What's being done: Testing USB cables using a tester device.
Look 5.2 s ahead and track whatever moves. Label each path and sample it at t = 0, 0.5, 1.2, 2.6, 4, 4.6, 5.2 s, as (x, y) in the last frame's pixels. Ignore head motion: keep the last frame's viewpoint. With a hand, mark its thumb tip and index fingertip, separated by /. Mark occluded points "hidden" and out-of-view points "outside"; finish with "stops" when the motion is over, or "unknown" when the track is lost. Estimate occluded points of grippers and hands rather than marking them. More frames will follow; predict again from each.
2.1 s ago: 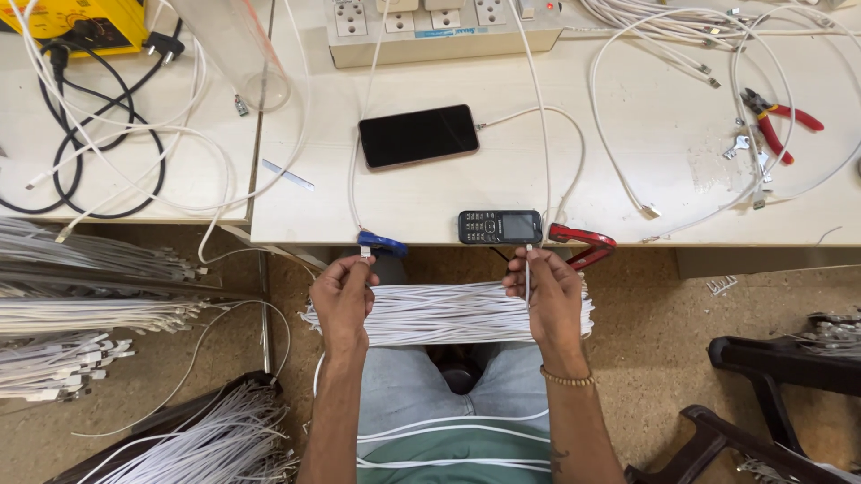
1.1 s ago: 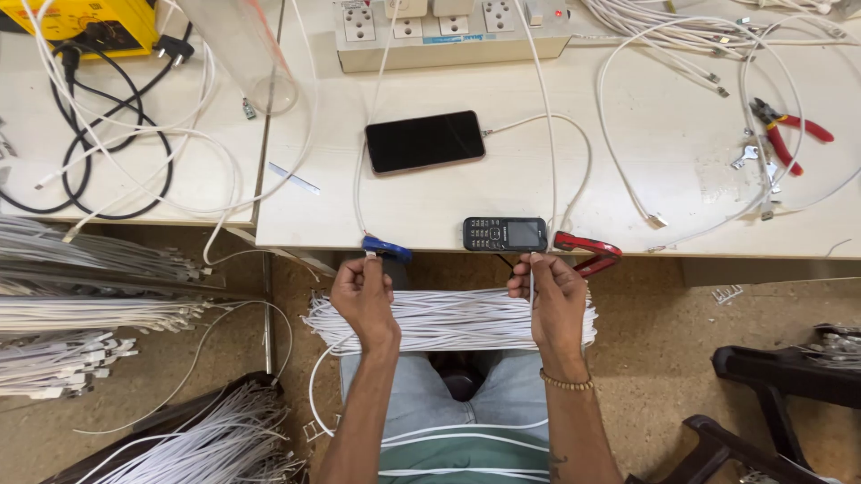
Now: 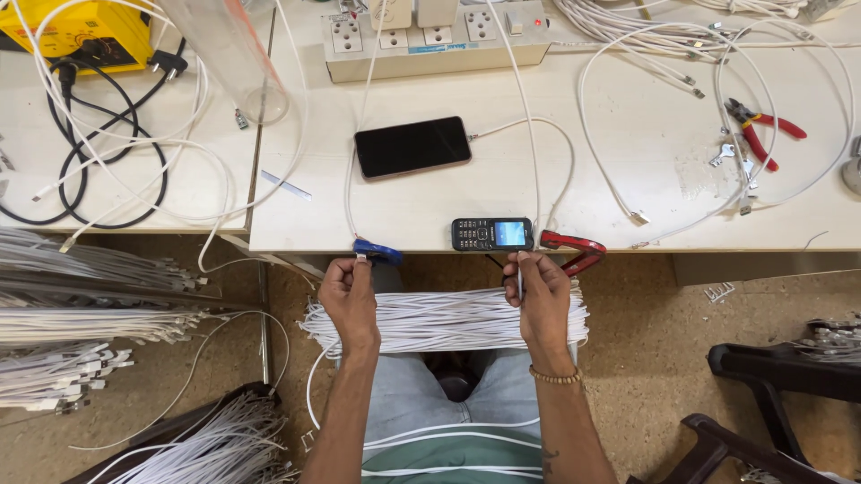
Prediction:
white USB cable: (455, 426) (452, 425) (452, 424) (449, 419) (462, 401) (460, 400) (179, 428)
left hand: (363, 259)/(367, 270) (362, 260)/(367, 270) (355, 266)/(366, 270) (363, 270)/(369, 273) (464, 337)/(466, 342) (459, 350)/(464, 345) (313, 404)/(282, 403)
right hand: (524, 254)/(513, 260) (524, 256)/(512, 260) (530, 258)/(513, 260) (518, 287)/(499, 290) (484, 355)/(480, 344) (530, 339)/(523, 331) (584, 352)/(579, 349)

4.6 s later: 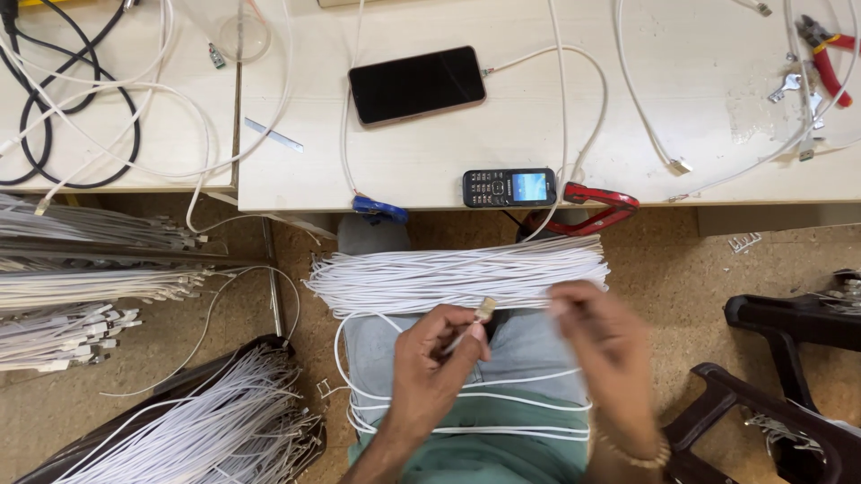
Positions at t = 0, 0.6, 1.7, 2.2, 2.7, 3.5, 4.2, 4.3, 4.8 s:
white USB cable: (471, 384) (179, 396) hidden hidden hidden hidden hidden hidden hidden
white USB cable: hidden hidden (441, 382) (400, 400) (459, 405) stops
left hand: (470, 330)/(475, 324) (316, 368)/(284, 366) (99, 402)/(118, 434) (27, 413)/(72, 390) (403, 292)/(418, 273) (372, 258)/(389, 249) (362, 245)/(378, 234) (361, 241)/(377, 233) (359, 236)/(375, 229)
right hand: (549, 319)/(542, 309) (601, 319)/(596, 315) (734, 320)/(727, 313) (765, 309)/(756, 300) (549, 253)/(535, 247) (547, 226)/(535, 226) stops

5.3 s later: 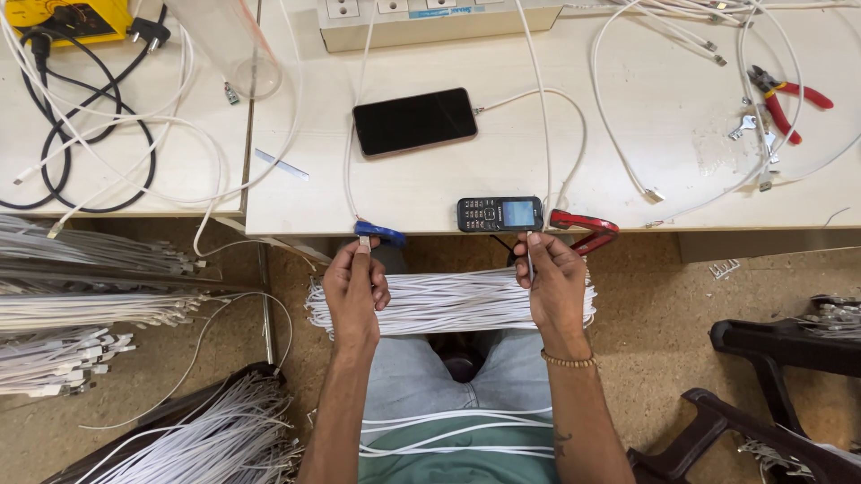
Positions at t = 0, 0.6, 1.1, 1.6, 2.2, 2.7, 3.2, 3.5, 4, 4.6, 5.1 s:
white USB cable: (455, 413) (455, 411) (462, 418) (462, 426) (449, 374) (461, 401) (465, 419) (457, 411) (440, 411) hidden hidden
white USB cable: hidden hidden hidden hidden hidden hidden hidden hidden hidden (448, 327) (375, 335)
left hand: (364, 249)/(380, 245) (358, 243)/(373, 243) (359, 241)/(377, 244) (364, 242)/(382, 247) (357, 249)/(376, 255) (361, 247)/(378, 254) (363, 250)/(386, 269) (365, 301)/(372, 333) (326, 350)/(311, 340) (424, 326)/(448, 309) (117, 318)/(148, 351)
right hand: (535, 237)/(523, 238) (533, 236)/(520, 242) (533, 234)/(521, 242) (535, 237)/(523, 243) (529, 241)/(516, 247) (543, 242)/(518, 247) (538, 254)/(513, 260) (555, 306)/(539, 306) (501, 339)/(486, 341) (499, 308)/(494, 320) (662, 289)/(646, 275)

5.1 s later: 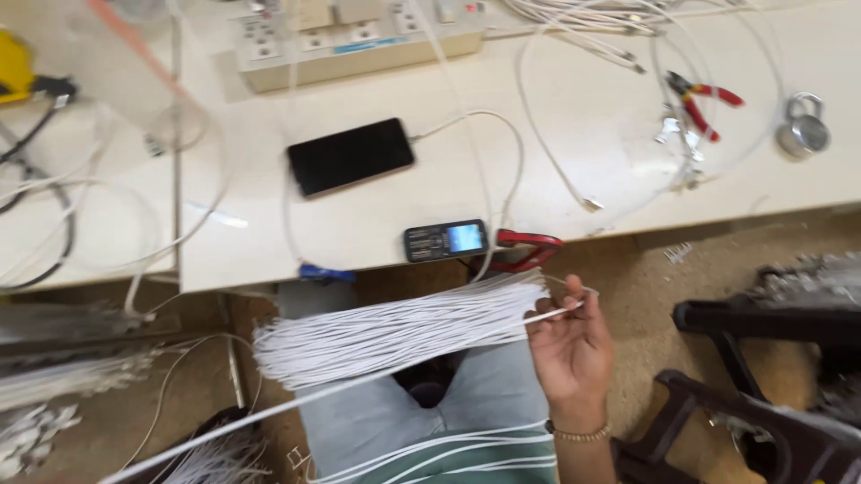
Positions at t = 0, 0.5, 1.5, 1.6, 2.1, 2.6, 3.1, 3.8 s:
white USB cable: (323, 393) (362, 448) (378, 453) (378, 454) (365, 468) (810, 236) outside outside
left hand: (25, 432)/(69, 460) outside (384, 346)/(396, 331) (377, 350)/(388, 336) (368, 398)/(337, 376) (439, 414)/(445, 399) (397, 397)/(396, 382) (378, 369)/(392, 383)
right hand: (601, 295)/(584, 284) (593, 286)/(586, 282) (474, 316)/(459, 312) (484, 317)/(468, 308) (553, 338)/(524, 307) (790, 328)/(769, 302) (601, 185)/(575, 155) (461, 370)/(450, 382)

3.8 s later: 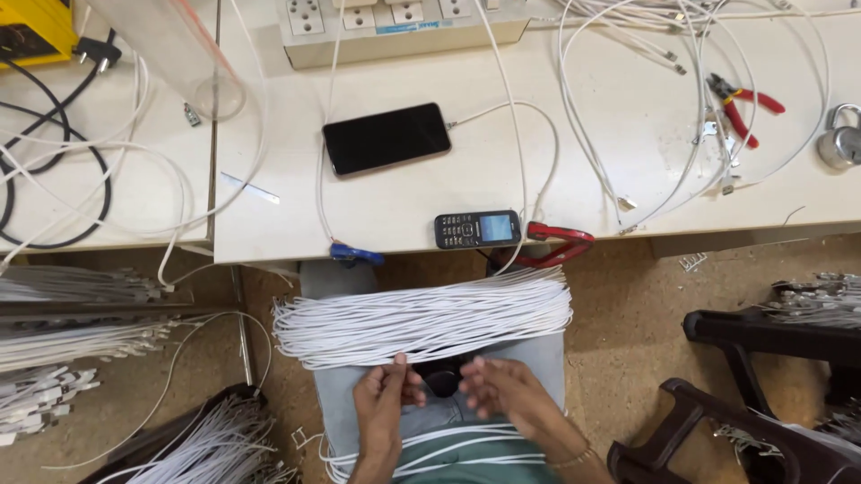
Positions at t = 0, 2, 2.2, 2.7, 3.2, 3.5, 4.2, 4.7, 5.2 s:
white USB cable: hidden (448, 421) (452, 432) (448, 452) (454, 450) (457, 452) (456, 444) (456, 449) (453, 452)
right hand: (481, 367)/(467, 378) (680, 284)/(675, 277) (546, 282)/(533, 265) (513, 278)/(504, 270) (509, 263)/(505, 264) (509, 260)/(507, 262) (507, 264)/(501, 262) (515, 258)/(501, 259) (516, 255)/(504, 261)

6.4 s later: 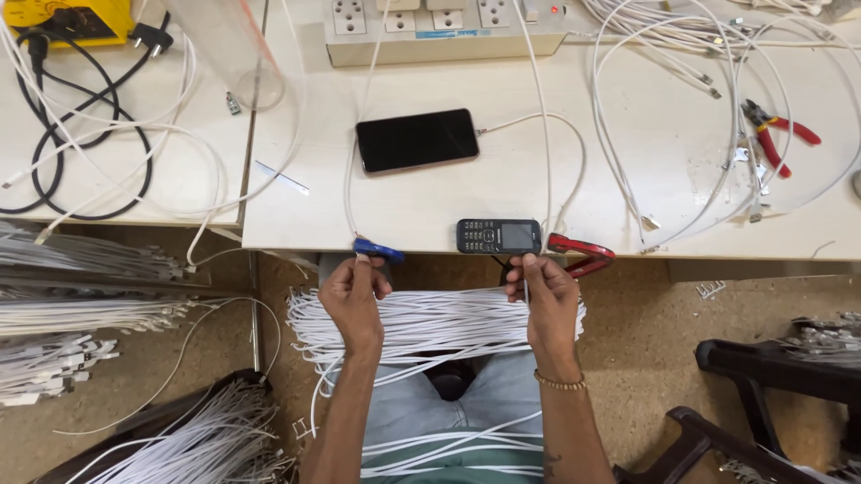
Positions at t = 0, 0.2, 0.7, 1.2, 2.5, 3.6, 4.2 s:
white USB cable: (455, 442) (449, 440) (447, 440) (455, 451) (437, 434) hidden hidden
white USB cable: hidden hidden hidden hidden hidden (410, 380) (440, 432)
left hand: (360, 256)/(378, 266) (364, 258)/(377, 266) (362, 260)/(374, 263) (361, 261)/(376, 266) (363, 391)/(361, 380) (137, 397)/(165, 428) (299, 340)/(303, 315)
right hand: (529, 259)/(514, 265) (530, 259)/(515, 265) (527, 257)/(513, 264) (530, 259)/(516, 265) (482, 359)/(470, 357) (676, 330)/(661, 330) (571, 301)/(567, 288)

